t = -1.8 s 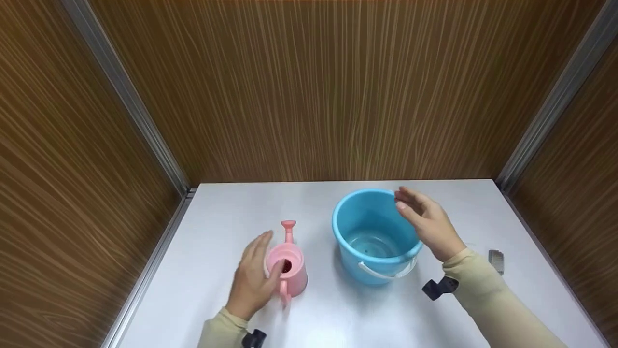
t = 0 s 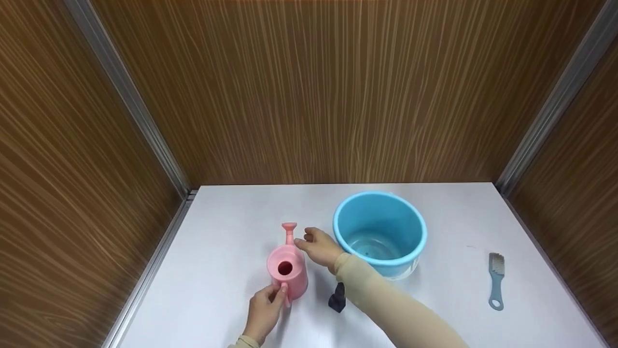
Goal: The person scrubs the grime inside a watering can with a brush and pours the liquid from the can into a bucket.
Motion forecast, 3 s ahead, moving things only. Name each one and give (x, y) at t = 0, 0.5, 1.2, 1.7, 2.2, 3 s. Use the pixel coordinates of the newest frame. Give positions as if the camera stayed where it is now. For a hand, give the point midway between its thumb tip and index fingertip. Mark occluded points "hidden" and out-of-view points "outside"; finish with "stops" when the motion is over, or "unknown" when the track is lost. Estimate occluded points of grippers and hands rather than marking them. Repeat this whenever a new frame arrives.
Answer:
pink watering can: (288, 271) (284, 272) (273, 276) (273, 274) (272, 274) (274, 278)
left hand: (293, 283) (283, 285) (258, 276) (257, 272) (256, 271) (258, 278)
right hand: (305, 231) (307, 239) (317, 241) (311, 235) stops

